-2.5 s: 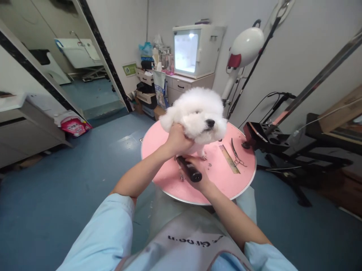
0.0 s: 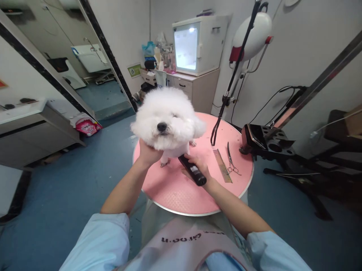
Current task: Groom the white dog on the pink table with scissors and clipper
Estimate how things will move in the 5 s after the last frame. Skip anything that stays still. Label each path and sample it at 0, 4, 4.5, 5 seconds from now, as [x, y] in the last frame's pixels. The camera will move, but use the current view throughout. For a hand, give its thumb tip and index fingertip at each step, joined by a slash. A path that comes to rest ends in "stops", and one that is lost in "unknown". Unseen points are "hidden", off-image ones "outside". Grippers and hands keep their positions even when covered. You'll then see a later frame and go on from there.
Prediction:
black electric clipper: [193, 170] [180, 151] [176, 164] [184, 159]
white fluffy dog: [169, 126] [147, 150] [140, 150] [135, 149]
left hand: [165, 141]/[163, 133] [164, 188]/[165, 187] [164, 195]/[163, 195] [159, 203]/[155, 206]
right hand: [182, 173]/[188, 165] [167, 156]/[174, 156] [167, 166]/[174, 168] [174, 160]/[176, 158]

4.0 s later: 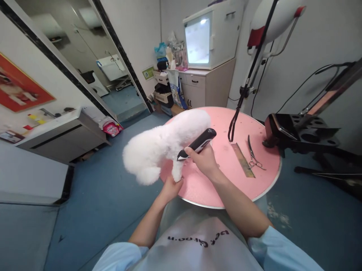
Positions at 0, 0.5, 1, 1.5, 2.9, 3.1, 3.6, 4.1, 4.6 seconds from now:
black electric clipper: [197, 144] [193, 157] [201, 151] [191, 132] [185, 160] [192, 166] [172, 177] [167, 183] [172, 200]
white fluffy dog: [164, 145] [158, 145] [154, 144] [153, 151] [149, 154] [144, 154] [145, 152] [145, 150] [144, 154]
left hand: [182, 180]/[182, 180] [183, 187]/[181, 187] [178, 194]/[174, 197] [179, 200]/[176, 203] [166, 222]/[170, 222] [158, 231]/[158, 231] [140, 228]/[135, 234] [133, 230]/[130, 236] [135, 235]/[134, 238]
right hand: [185, 148]/[191, 149] [185, 158]/[192, 160] [192, 151]/[193, 150] [176, 138]/[182, 136] [179, 161]/[183, 156] [181, 166]/[186, 160] [162, 178]/[167, 168] [159, 186]/[162, 176] [160, 193]/[162, 186]

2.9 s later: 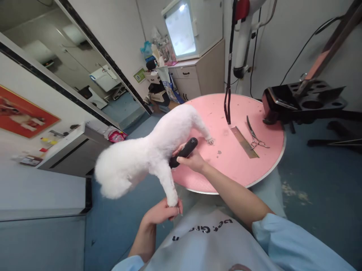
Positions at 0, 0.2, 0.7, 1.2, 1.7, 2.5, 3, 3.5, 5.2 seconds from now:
black electric clipper: [184, 152] [191, 156] [173, 170] [170, 177] [177, 192] [166, 198] [177, 173] [189, 167] [187, 148]
left hand: [177, 214]/[180, 213] [169, 222]/[170, 222] [151, 221]/[148, 227] [144, 223]/[143, 229] [146, 228]/[147, 231] [148, 230]/[149, 234] [148, 228]/[149, 233] [151, 225]/[153, 230] [161, 223]/[158, 228]
right hand: [177, 154]/[182, 148] [180, 159]/[185, 152] [163, 173]/[167, 162] [163, 181]/[164, 171] [165, 187]/[165, 180] [167, 190]/[160, 189] [177, 175]/[173, 175] [186, 166]/[183, 168] [189, 150]/[186, 139]

